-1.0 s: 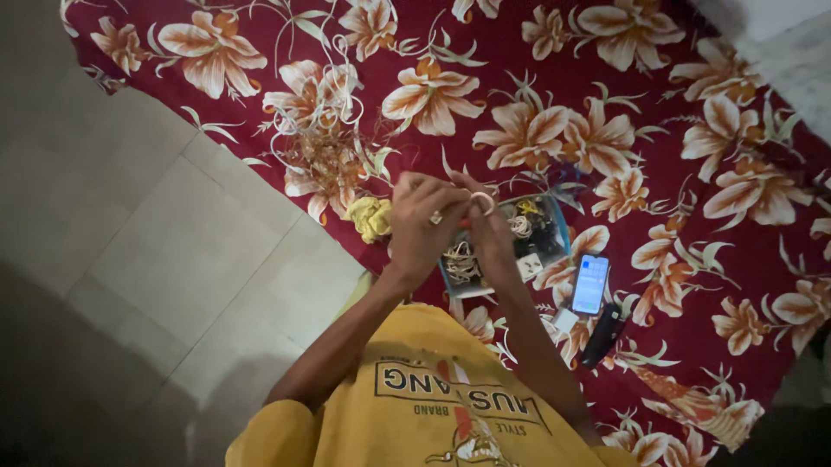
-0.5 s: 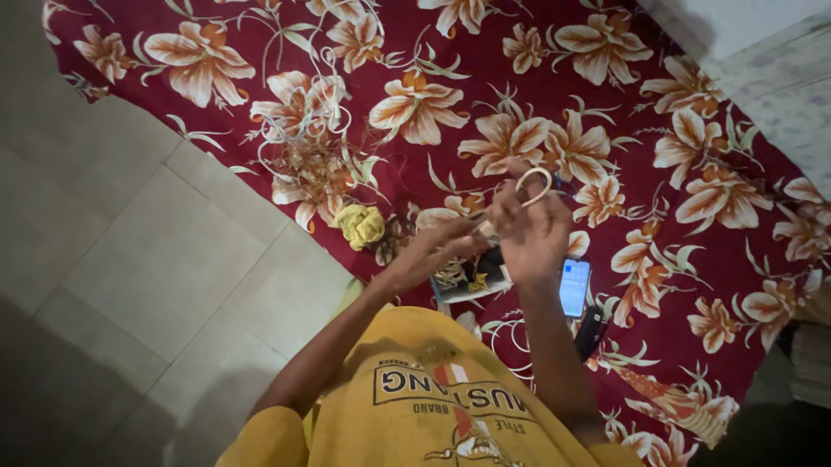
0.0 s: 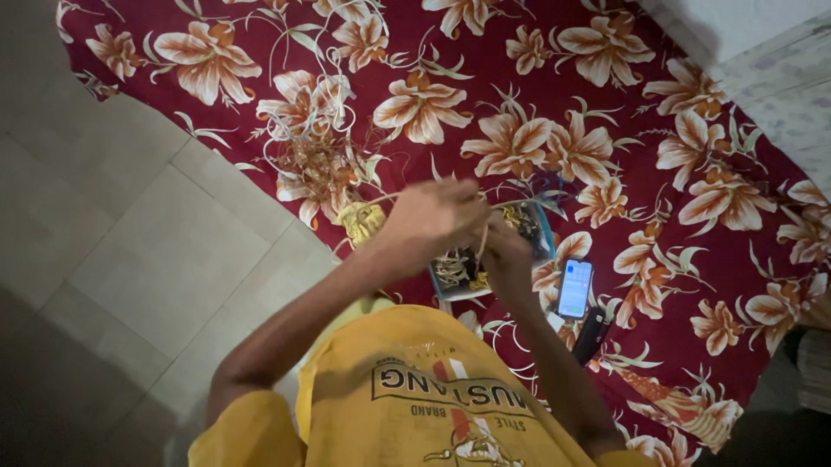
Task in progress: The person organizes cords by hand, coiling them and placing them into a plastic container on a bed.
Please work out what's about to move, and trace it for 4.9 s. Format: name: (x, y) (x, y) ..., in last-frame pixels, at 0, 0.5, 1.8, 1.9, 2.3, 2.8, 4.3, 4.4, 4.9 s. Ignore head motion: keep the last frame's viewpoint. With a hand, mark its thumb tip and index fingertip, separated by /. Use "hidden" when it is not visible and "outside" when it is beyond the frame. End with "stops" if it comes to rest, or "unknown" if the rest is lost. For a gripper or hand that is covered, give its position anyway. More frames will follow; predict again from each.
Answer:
beige cord: (484, 231) (480, 228) (529, 221) (546, 206) (504, 307) (597, 278) (518, 228) (478, 268) (497, 222)
left hand: (476, 229)/(484, 214) (469, 274)/(476, 253) (486, 254)/(490, 238) (485, 255)/(482, 245) (471, 277)/(480, 259) (454, 207)/(455, 194) (489, 291)/(503, 280) (509, 237)/(511, 235) (471, 268)/(491, 261)
right hand: (482, 228)/(474, 233) (481, 223)/(483, 216) (539, 218)/(529, 213) (557, 204)/(544, 209) (506, 308)/(510, 310) (578, 243)/(570, 246) (522, 221)/(524, 215) (467, 275)/(463, 264) (495, 241)/(491, 239)

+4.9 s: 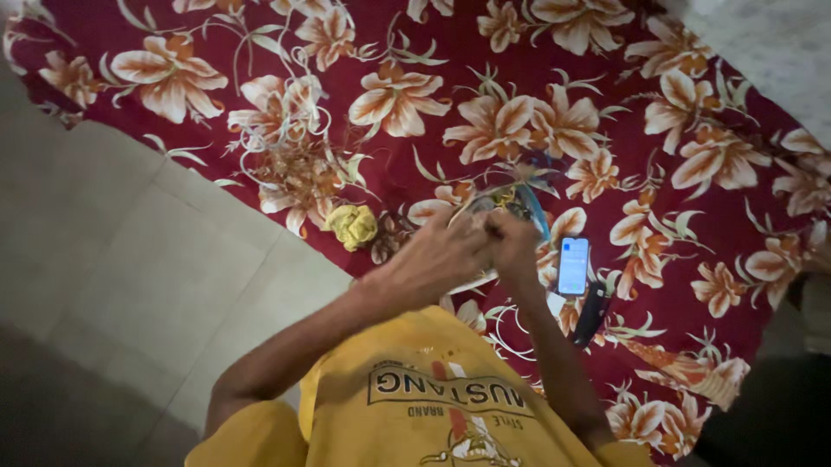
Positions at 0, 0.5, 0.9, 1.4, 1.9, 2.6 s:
beige cord: (483, 208) (483, 247) (492, 236) (504, 224) (515, 211) (487, 234)
left hand: (460, 257)/(479, 249) (459, 250)/(466, 240) (462, 252)/(471, 242) (461, 253)/(469, 247) (482, 241)/(489, 219) (463, 202)/(467, 187)
right hand: (483, 226)/(479, 225) (507, 242)/(504, 241) (497, 244)/(498, 237) (487, 258)/(484, 258) (517, 221)/(511, 220) (495, 231)/(491, 223)

